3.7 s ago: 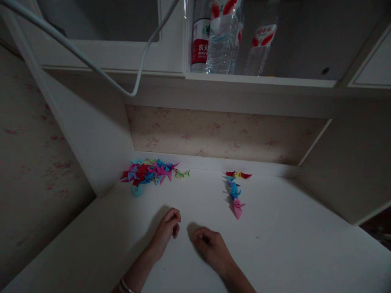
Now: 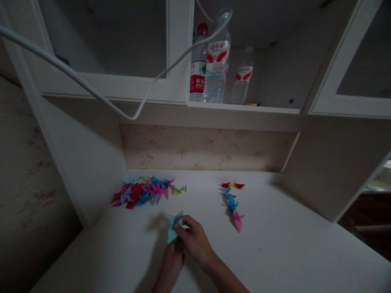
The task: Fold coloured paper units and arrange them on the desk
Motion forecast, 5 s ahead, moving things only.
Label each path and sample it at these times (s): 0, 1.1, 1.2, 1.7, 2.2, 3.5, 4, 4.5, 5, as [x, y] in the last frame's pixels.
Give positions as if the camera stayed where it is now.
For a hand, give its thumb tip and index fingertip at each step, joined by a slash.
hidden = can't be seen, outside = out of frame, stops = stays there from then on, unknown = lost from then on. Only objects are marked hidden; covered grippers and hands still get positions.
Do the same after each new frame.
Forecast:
light blue paper crane: [174, 227] [244, 219] [250, 208] [243, 203] stops
left hand: [189, 235]/[191, 238] [202, 253]/[201, 251] [203, 252]/[200, 252] [197, 245]/[197, 247] [194, 242]/[192, 241] [195, 246]/[195, 246] [195, 246]/[196, 248] [184, 197]/[185, 194] [185, 192]/[187, 192]
right hand: [175, 226]/[174, 228] [243, 225]/[237, 226] [254, 212]/[248, 212] [248, 206]/[244, 205] [246, 207]/[242, 204] [205, 238]/[204, 247] [200, 253]/[195, 262] [202, 250]/[200, 261] [203, 252]/[202, 262]

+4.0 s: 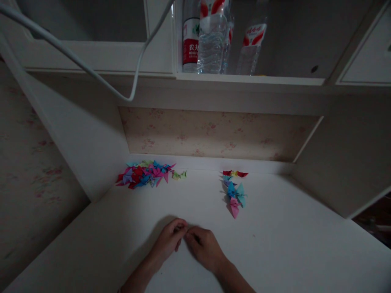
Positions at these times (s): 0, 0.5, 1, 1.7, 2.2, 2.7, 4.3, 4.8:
small light green paper crane: [183, 175] [183, 175] [187, 176] [202, 219] [201, 214] stops
left hand: [187, 226]/[188, 227] [182, 181]/[183, 179] [184, 177]/[186, 177] [198, 217]/[198, 215] [197, 215]/[197, 212] [196, 214]/[196, 217] unknown
right hand: [189, 233]/[184, 240] [192, 230]/[190, 239] [194, 232]/[192, 240] [209, 211]/[205, 209] [209, 211]/[204, 214] [206, 213]/[203, 217] [209, 213]/[207, 223] [209, 213]/[206, 222]

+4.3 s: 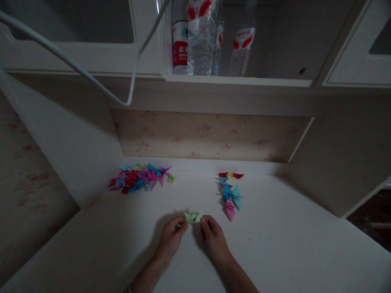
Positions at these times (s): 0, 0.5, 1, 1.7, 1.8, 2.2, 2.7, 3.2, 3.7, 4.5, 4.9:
small light green paper crane: [194, 217] [193, 219] [192, 215] [246, 175] [250, 175] [248, 176] stops
yellow-green paper crane: [170, 178] [170, 178] [170, 178] [170, 178] [170, 178] [170, 178] [170, 178] [170, 178] [170, 178] [175, 186] [188, 221]
right hand: [203, 218]/[202, 228] [203, 218]/[201, 227] [202, 217]/[200, 225] [191, 226]/[188, 231] [191, 224]/[186, 228] unknown

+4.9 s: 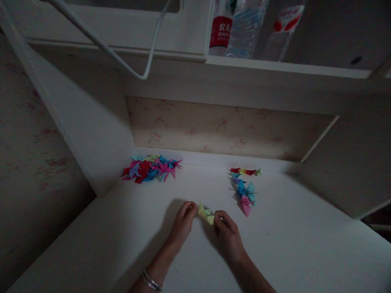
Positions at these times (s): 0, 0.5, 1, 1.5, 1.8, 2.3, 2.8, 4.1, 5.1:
yellow-green paper crane: [206, 214] [207, 215] [208, 219] stops
left hand: [197, 204]/[199, 207] [206, 213]/[205, 215] [206, 214]/[204, 214] [207, 215]/[205, 215] [206, 215]/[204, 215] [207, 214]/[205, 215] [205, 213]/[203, 214] [205, 213]/[205, 212] [205, 212]/[206, 211]

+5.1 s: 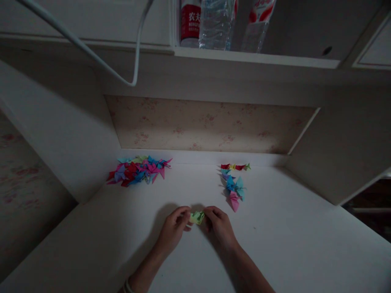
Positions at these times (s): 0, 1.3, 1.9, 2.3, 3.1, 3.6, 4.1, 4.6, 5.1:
yellow-green paper crane: [197, 217] hidden [256, 168] stops
left hand: [189, 211]/[192, 210] [191, 207]/[190, 220] [190, 207]/[190, 218] [189, 211]/[190, 220] [191, 213]/[191, 226] [188, 212]/[189, 222] [135, 177]/[137, 174] unknown

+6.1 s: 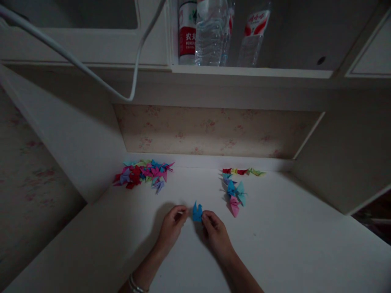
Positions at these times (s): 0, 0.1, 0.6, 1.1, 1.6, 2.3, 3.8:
bright blue paper crane: [197, 212] [199, 212] [193, 215] [193, 219] [195, 221] [194, 225] [197, 223]
left hand: [189, 212]/[189, 211] [189, 213]/[189, 211] [190, 215]/[188, 206] [188, 212]/[181, 200] [193, 216]/[196, 215] [193, 221]/[195, 222] [195, 227]/[199, 221]
right hand: [204, 215]/[200, 218] [205, 215]/[201, 218] [196, 224]/[193, 220] [198, 223]/[200, 210] [196, 228]/[194, 218] [193, 235]/[194, 215] [196, 229]/[195, 215]

